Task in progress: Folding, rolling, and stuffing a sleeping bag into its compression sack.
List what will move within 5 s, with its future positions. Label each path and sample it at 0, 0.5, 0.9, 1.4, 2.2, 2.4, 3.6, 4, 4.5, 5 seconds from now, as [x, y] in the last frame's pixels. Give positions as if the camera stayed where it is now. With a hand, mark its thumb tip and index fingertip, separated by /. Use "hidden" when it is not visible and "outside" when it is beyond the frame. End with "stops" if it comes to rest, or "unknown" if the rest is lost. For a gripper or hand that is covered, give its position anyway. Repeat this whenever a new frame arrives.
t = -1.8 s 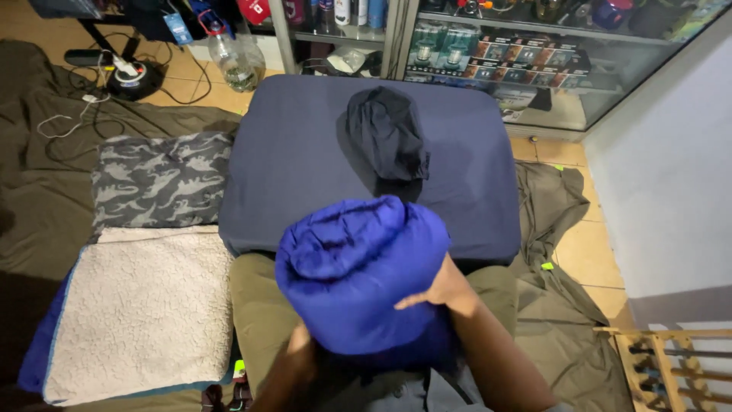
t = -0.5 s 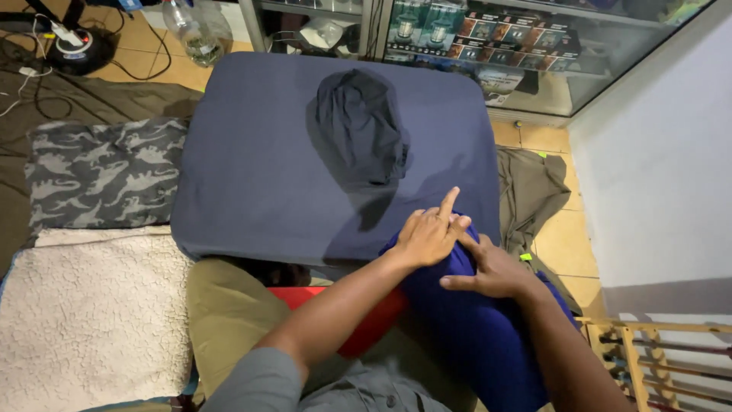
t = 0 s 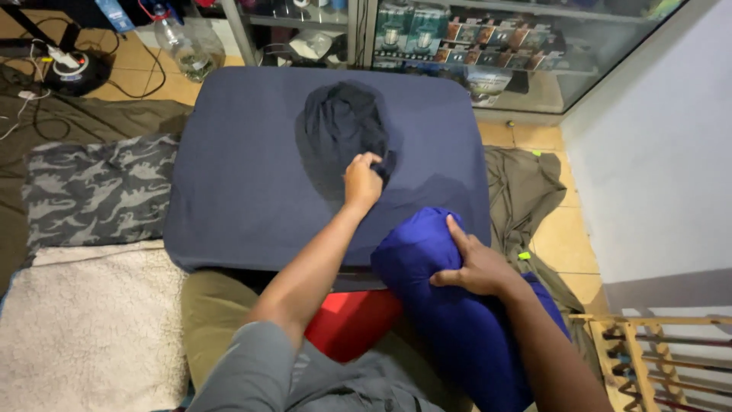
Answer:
rolled blue sleeping bag: [460, 303] [465, 311] [461, 313] [468, 319] [467, 310] [472, 310] [475, 313] [483, 327] [479, 326] [456, 304]
dark drawstring compression sack: [345, 132] [374, 180] [388, 183] [393, 191] [415, 198] [423, 195] [429, 205] [431, 223] [424, 222] [420, 194]
left hand: [370, 172]/[380, 162] [423, 186]/[422, 176] [448, 184]/[443, 179] [443, 227]/[451, 216] [374, 229]/[378, 230] [384, 230]/[383, 229] [388, 240]/[388, 240] [420, 291]/[423, 291] [416, 292]/[407, 272] [431, 249]/[420, 237]
right hand: [430, 282]/[447, 217] [432, 281]/[461, 218] [434, 280]/[456, 221] [436, 280]/[464, 227] [460, 269]/[479, 230] [468, 265]/[482, 232] [474, 268]/[487, 238] [472, 264]/[487, 237] [459, 263]/[485, 229] [431, 232]/[472, 210]

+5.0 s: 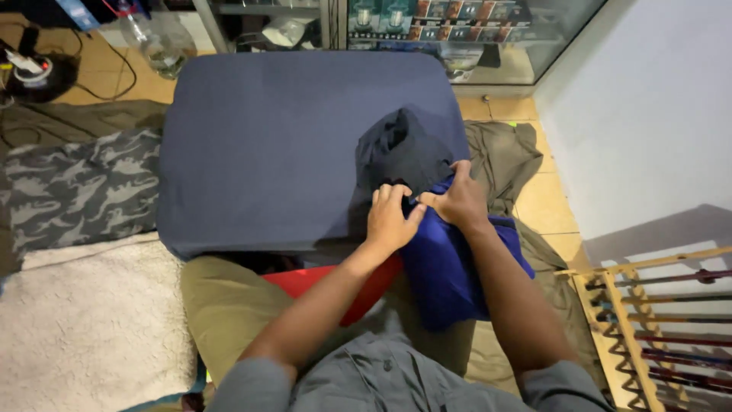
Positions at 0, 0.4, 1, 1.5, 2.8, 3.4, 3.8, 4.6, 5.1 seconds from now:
dark drawstring compression sack: [406, 156] [405, 158] [400, 166] [404, 172] [409, 157] [399, 166] [389, 172] [394, 177] [404, 167]
left hand: [420, 211]/[409, 201] [404, 212]/[397, 212] [430, 212]/[424, 205] [446, 225]/[442, 221] [419, 200]/[414, 193] [427, 229]/[417, 221] [406, 227]/[390, 234] [409, 251]/[403, 253] [430, 207]/[423, 208]
right hand: [419, 195]/[455, 172] [423, 195]/[455, 177] [439, 202]/[455, 179] [453, 202]/[461, 181] [444, 240]/[447, 203] [423, 238]/[437, 216] [426, 241]/[459, 198] [462, 242]/[465, 191] [434, 249]/[463, 205]

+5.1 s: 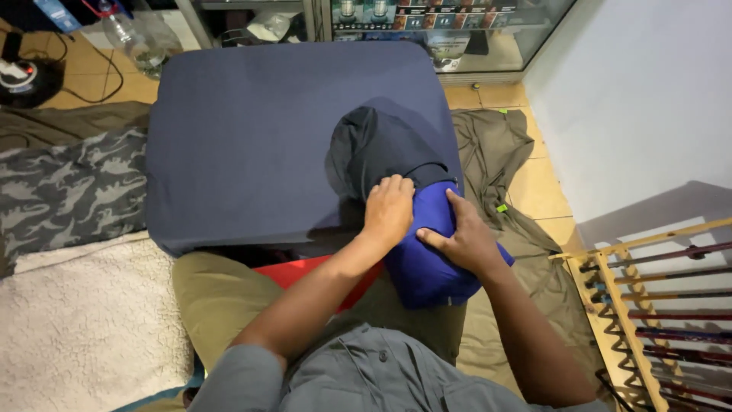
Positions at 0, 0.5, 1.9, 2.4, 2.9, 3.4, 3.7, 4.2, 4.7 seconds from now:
rolled blue sleeping bag: [435, 250] [434, 261] [417, 237] [416, 254] [415, 256] [424, 245] [429, 244] [424, 252] [420, 273]
dark drawstring compression sack: [387, 154] [387, 164] [406, 153] [406, 162] [402, 160] [398, 155] [421, 153] [419, 156] [421, 173]
left hand: [415, 194]/[407, 194] [417, 223]/[407, 230] [394, 208]/[381, 216] [415, 212]/[413, 216] [417, 215]/[411, 214] [383, 198]/[392, 203] [401, 217]/[391, 230] [428, 204]/[423, 207] [432, 233]/[426, 236]
right hand: [419, 234]/[447, 189] [427, 241]/[451, 203] [427, 242]/[443, 193] [403, 248]/[423, 210] [404, 246]/[424, 215] [443, 220]/[456, 196] [448, 213]/[469, 200] [433, 252]/[442, 223] [437, 244]/[450, 237]

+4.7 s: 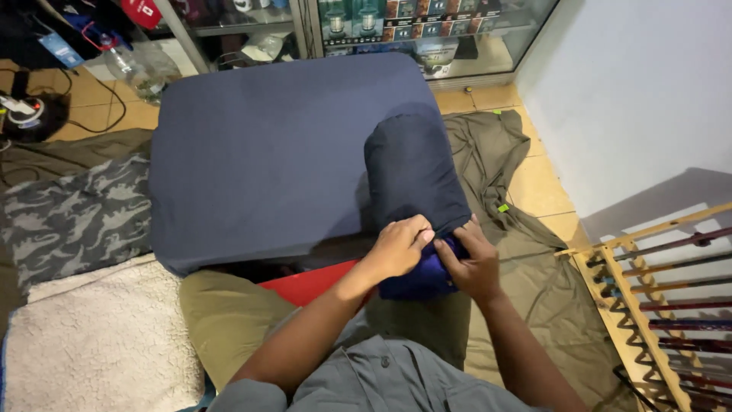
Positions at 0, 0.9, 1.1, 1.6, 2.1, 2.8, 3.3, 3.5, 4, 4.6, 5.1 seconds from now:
rolled blue sleeping bag: [423, 272] [456, 252] [479, 220] [471, 222] [478, 238] [453, 228] [465, 232] [465, 234] [462, 220] [462, 245] [465, 246]
dark drawstring compression sack: [416, 174] [418, 157] [433, 153] [421, 155] [426, 169] [391, 183] [390, 174] [392, 178] [407, 160] [407, 179] [400, 180]
left hand: [431, 232]/[426, 236] [462, 226]/[453, 228] [420, 253]/[414, 250] [446, 215]/[437, 201] [457, 234]/[450, 234] [414, 274]/[403, 265] [452, 221]/[442, 210] [460, 221]/[450, 222] [421, 230]/[421, 232] [423, 252]/[413, 228] [441, 250]/[439, 252]
right hand: [437, 243]/[450, 235] [459, 202]/[466, 186] [430, 228]/[431, 215] [415, 259]/[432, 234] [396, 273]/[414, 238] [426, 272]/[432, 261] [401, 288]/[430, 243] [397, 291]/[413, 249] [417, 248]/[415, 236] [418, 291]/[429, 262] [387, 281]/[396, 255]

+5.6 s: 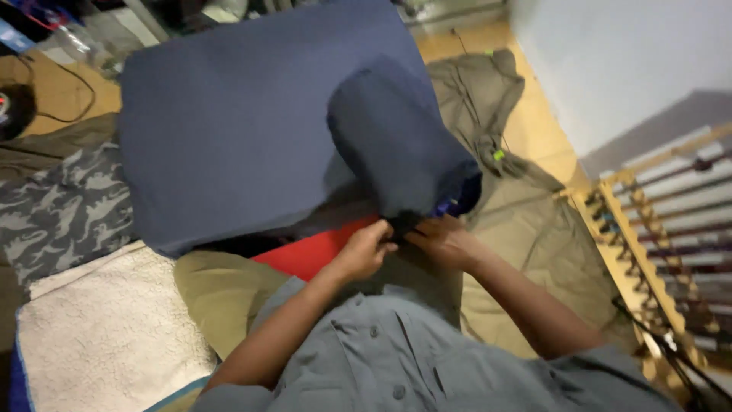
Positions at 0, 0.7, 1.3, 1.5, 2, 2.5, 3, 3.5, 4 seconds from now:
rolled blue sleeping bag: [455, 203] [463, 201] [380, 172] [361, 166] [366, 168] [351, 170] [351, 170] hidden hidden
dark drawstring compression sack: [398, 147] [395, 145] [330, 133] [289, 130] [298, 135] [293, 134] stops
left hand: [394, 251]/[390, 243] [444, 203]/[436, 200] [391, 199]/[389, 199] [347, 172]/[344, 169] [339, 224]/[315, 212] [334, 220]/[337, 227] [368, 258]/[365, 265] [370, 257]/[370, 262] [364, 165]/[356, 134]
right hand: [417, 244]/[410, 238] [401, 256]/[406, 227] [352, 204]/[352, 187] [330, 192]/[327, 180] [371, 199]/[372, 169] [373, 197]/[367, 191] [336, 225]/[339, 232] [351, 190]/[355, 196] [387, 199]/[378, 178]

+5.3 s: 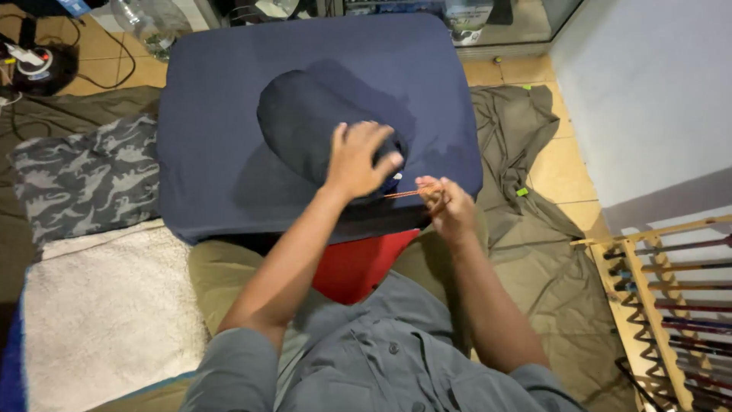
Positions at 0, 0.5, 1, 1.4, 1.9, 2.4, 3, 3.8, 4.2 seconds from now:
dark drawstring compression sack: [327, 133] [337, 139] [287, 118] [293, 112] [291, 129] [294, 135] [287, 116] stops
left hand: [393, 157]/[386, 129] [298, 91]/[275, 82] [351, 125]/[339, 106] [377, 133]/[370, 118] [365, 162]/[360, 144] [372, 161]/[376, 146] [384, 182]/[372, 168] [485, 290]/[490, 269] [489, 284]/[484, 270]
right hand: [439, 177]/[433, 191] [403, 181]/[396, 186] [360, 149]/[351, 157] [379, 199]/[380, 217] [425, 136]/[429, 152] [402, 203]/[406, 224] [417, 241]/[410, 229] [489, 272]/[489, 272] [495, 265]/[485, 279]

